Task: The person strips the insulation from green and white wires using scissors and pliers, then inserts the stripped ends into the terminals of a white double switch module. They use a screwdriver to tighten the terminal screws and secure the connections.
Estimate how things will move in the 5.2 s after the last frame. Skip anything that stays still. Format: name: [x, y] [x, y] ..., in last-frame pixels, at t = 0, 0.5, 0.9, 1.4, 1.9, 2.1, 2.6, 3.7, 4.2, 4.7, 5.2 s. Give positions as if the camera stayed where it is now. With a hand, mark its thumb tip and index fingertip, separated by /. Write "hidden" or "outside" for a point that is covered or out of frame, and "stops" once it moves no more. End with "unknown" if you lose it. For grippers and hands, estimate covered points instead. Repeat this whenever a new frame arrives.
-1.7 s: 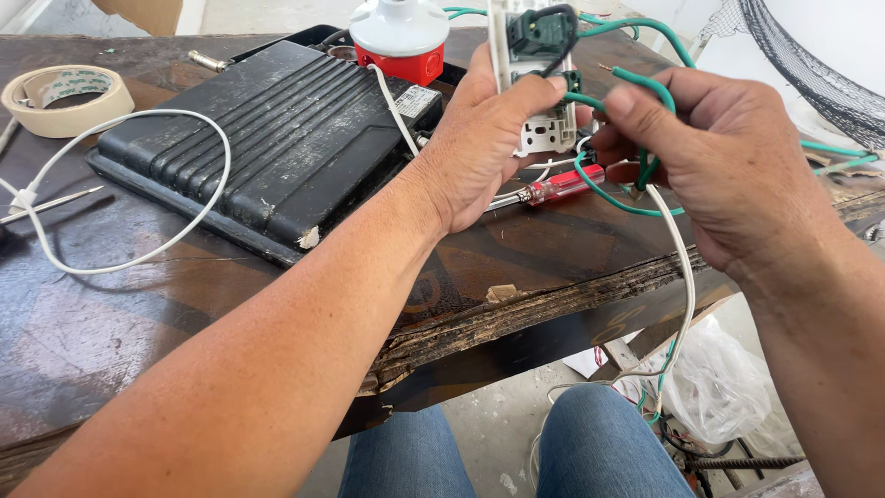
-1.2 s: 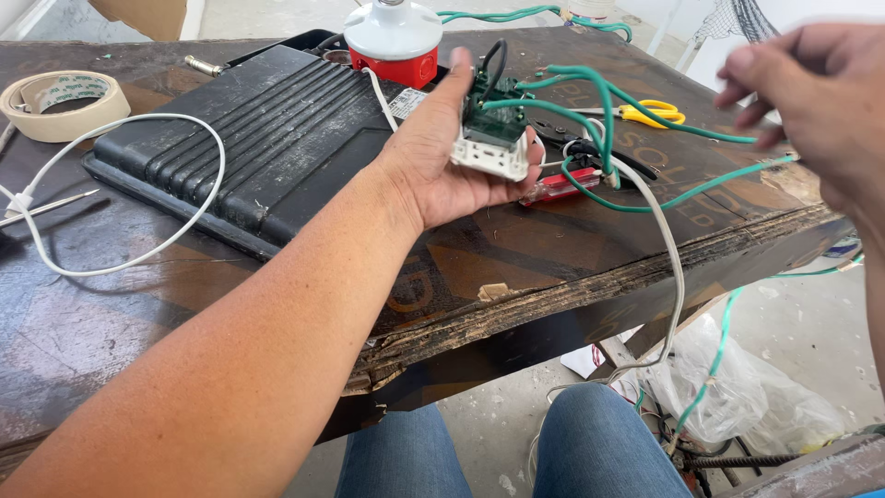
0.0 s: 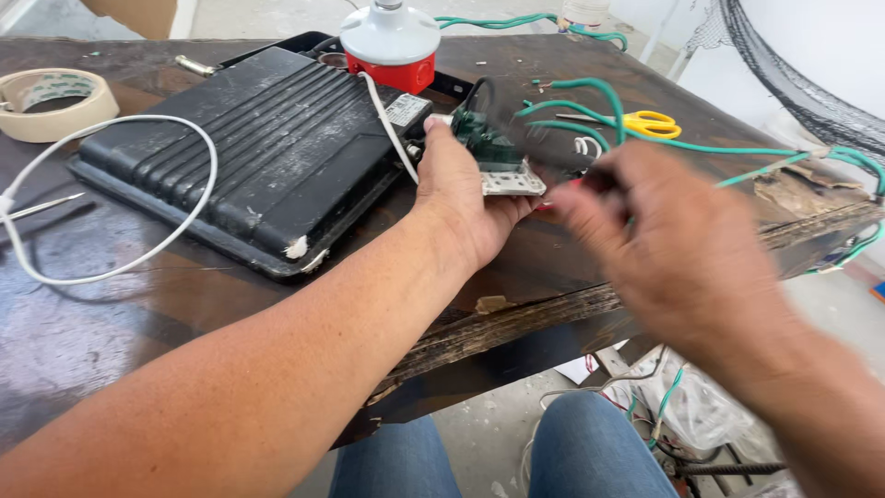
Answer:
white double switch module: [495, 152] [496, 146] [495, 151] [497, 135] [507, 141] [503, 140] [500, 139] [501, 119] [504, 116] [508, 128] [504, 143]
taped looped green wire: [606, 105] [606, 105] [606, 105] [606, 105] [606, 105] [615, 161] [604, 124] [615, 129] [613, 122] [607, 123] [585, 145]
black-handled pliers: [560, 159] [626, 108] [671, 74] [719, 37] [649, 160] stops
left hand: [433, 114]/[511, 117] [436, 119]/[497, 137] [438, 119]/[500, 136] [454, 86]/[525, 107] [536, 112]/[537, 114] [530, 111]/[535, 118] [522, 106]/[533, 125] [451, 48]/[509, 71] [451, 60]/[470, 64] [462, 72]/[502, 98] [468, 77]/[482, 103]
right hand: [567, 195]/[602, 182] [662, 109]/[670, 102] [615, 143]/[650, 142] [679, 82]/[714, 66] [708, 18]/[705, 38] [614, 107]/[592, 125] [558, 143]/[558, 141] [528, 142]/[538, 141] [537, 150]/[539, 150] [541, 152]/[547, 152] [528, 167]/[550, 169]

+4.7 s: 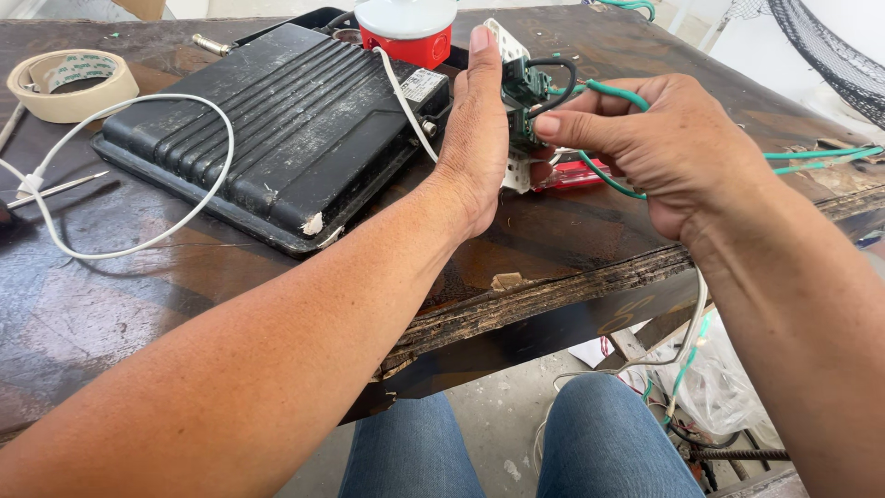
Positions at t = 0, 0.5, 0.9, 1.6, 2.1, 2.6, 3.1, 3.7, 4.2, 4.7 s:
white double switch module: [520, 104] [515, 120] [509, 98] [495, 111] [504, 109] [489, 116] [504, 108] [517, 92] [512, 93] [507, 108]
taped looped green wire: [625, 95] [600, 120] [591, 98] [561, 91] [612, 107] [612, 107] [615, 76] [620, 90] [616, 103] [597, 105]
thick white cable: [701, 288] hidden hidden hidden [692, 254] [682, 239] [699, 256] stops
left hand: [474, 42]/[515, 73] [479, 48]/[494, 78] [453, 42]/[485, 46] [439, 53]/[502, 78] [446, 54]/[531, 83] [430, 56]/[513, 90] [453, 49]/[524, 76] [463, 35]/[511, 45] [451, 18]/[539, 60] [454, 32]/[537, 71]
right hand: [554, 126]/[560, 127] [540, 142]/[563, 146] [525, 121]/[530, 130] [502, 106]/[515, 123] [682, 243]/[705, 243] [650, 159]/[677, 152] [566, 92]/[564, 105] [548, 102]/[557, 115] [542, 119]/[542, 126] [533, 123]/[543, 132]

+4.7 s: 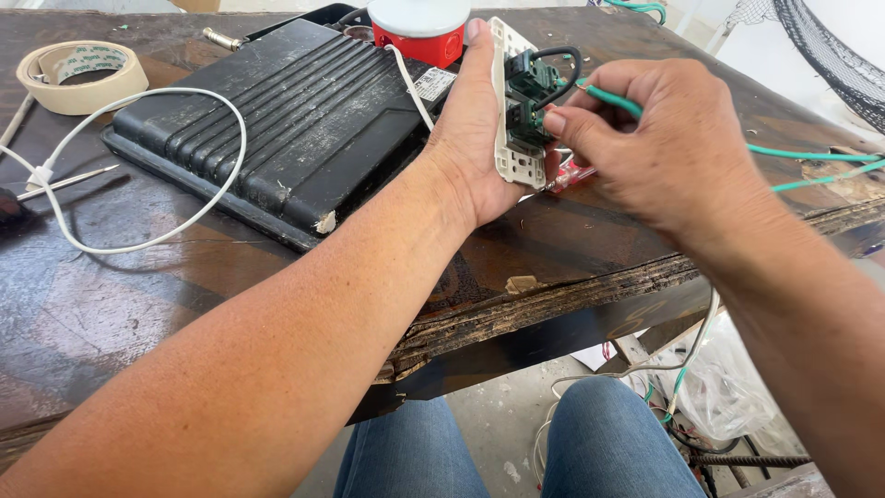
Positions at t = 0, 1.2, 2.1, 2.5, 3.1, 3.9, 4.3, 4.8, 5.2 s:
white double switch module: [521, 104] [530, 85] [519, 109] [515, 117] [529, 120] [519, 126] [514, 128] [511, 131] [515, 110]
taped looped green wire: [617, 101] [589, 124] [628, 179] [628, 179] [628, 179] [628, 179] [628, 179] [628, 179] [642, 123]
long green wire: [788, 154] [788, 154] [578, 97] [572, 100] [623, 95] [594, 97] [641, 75] stops
left hand: [470, 25]/[552, 66] [482, 5]/[530, 37] [478, 25]/[560, 82] [466, 2]/[568, 51] [476, 15]/[554, 66] [467, 17]/[555, 95] [444, 26]/[551, 91] [459, 30]/[544, 82] [541, 45]/[549, 83]
right hand: [550, 119]/[559, 128] [547, 125]/[558, 143] [593, 102]/[597, 79] [581, 107]/[582, 106] [595, 100]/[594, 94] [581, 118]/[585, 98] [607, 45]/[612, 22] [615, 179]/[613, 148] [609, 120]/[604, 143]

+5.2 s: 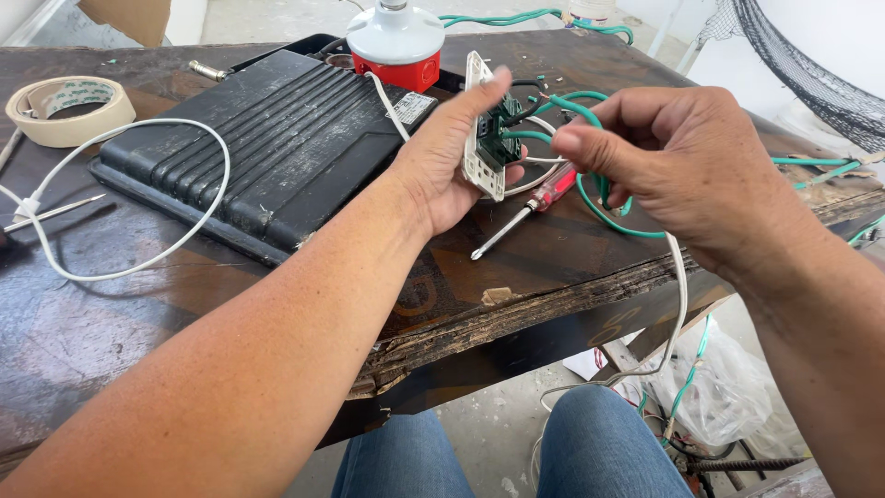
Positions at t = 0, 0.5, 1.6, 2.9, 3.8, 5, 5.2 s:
white double switch module: [488, 127] [492, 126] [491, 117] [508, 135] [487, 105] [508, 142] [508, 142]
taped looped green wire: [588, 138] [573, 177] [570, 171] [573, 185] [587, 204] [601, 198] [599, 198]
left hand: [507, 68]/[520, 101] [506, 81]/[502, 102] [506, 74]/[495, 86] [540, 118]/[547, 93] [564, 203]/[551, 184] [569, 132]/[538, 115] [461, 45]/[446, 62]
right hand: [569, 134]/[569, 155] [561, 159]/[554, 161] [552, 123]/[535, 167] [544, 156]/[518, 163] [551, 147]/[550, 149] [611, 136]/[604, 133] [598, 141]/[597, 146]

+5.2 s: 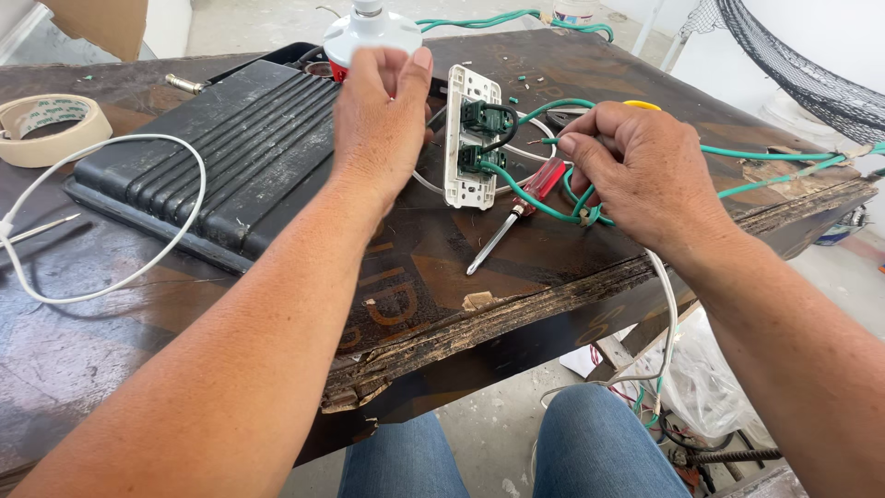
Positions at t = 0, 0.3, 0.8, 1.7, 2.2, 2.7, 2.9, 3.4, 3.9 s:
white double switch module: [474, 138] [468, 142] [468, 147] [475, 126] [494, 123] [496, 123] [494, 123] stops
taped looped green wire: [567, 201] [546, 202] [561, 172] [575, 147] [583, 134] [585, 132] [593, 135] [594, 142] [581, 150]
left hand: [427, 50]/[415, 67] [457, 99]/[485, 130] [442, 96]/[488, 126] [445, 83]/[503, 110] [456, 77]/[522, 108] [455, 78]/[522, 103] [454, 75]/[527, 102] [449, 78]/[516, 107] [450, 81]/[514, 107]
right hand: [569, 142]/[569, 148] [544, 139]/[543, 147] [543, 137]/[539, 146] [548, 131]/[549, 139] [553, 121]/[550, 134] [559, 118]/[554, 130] [569, 123]/[566, 132] [567, 129]/[565, 141] [552, 144]/[553, 151]

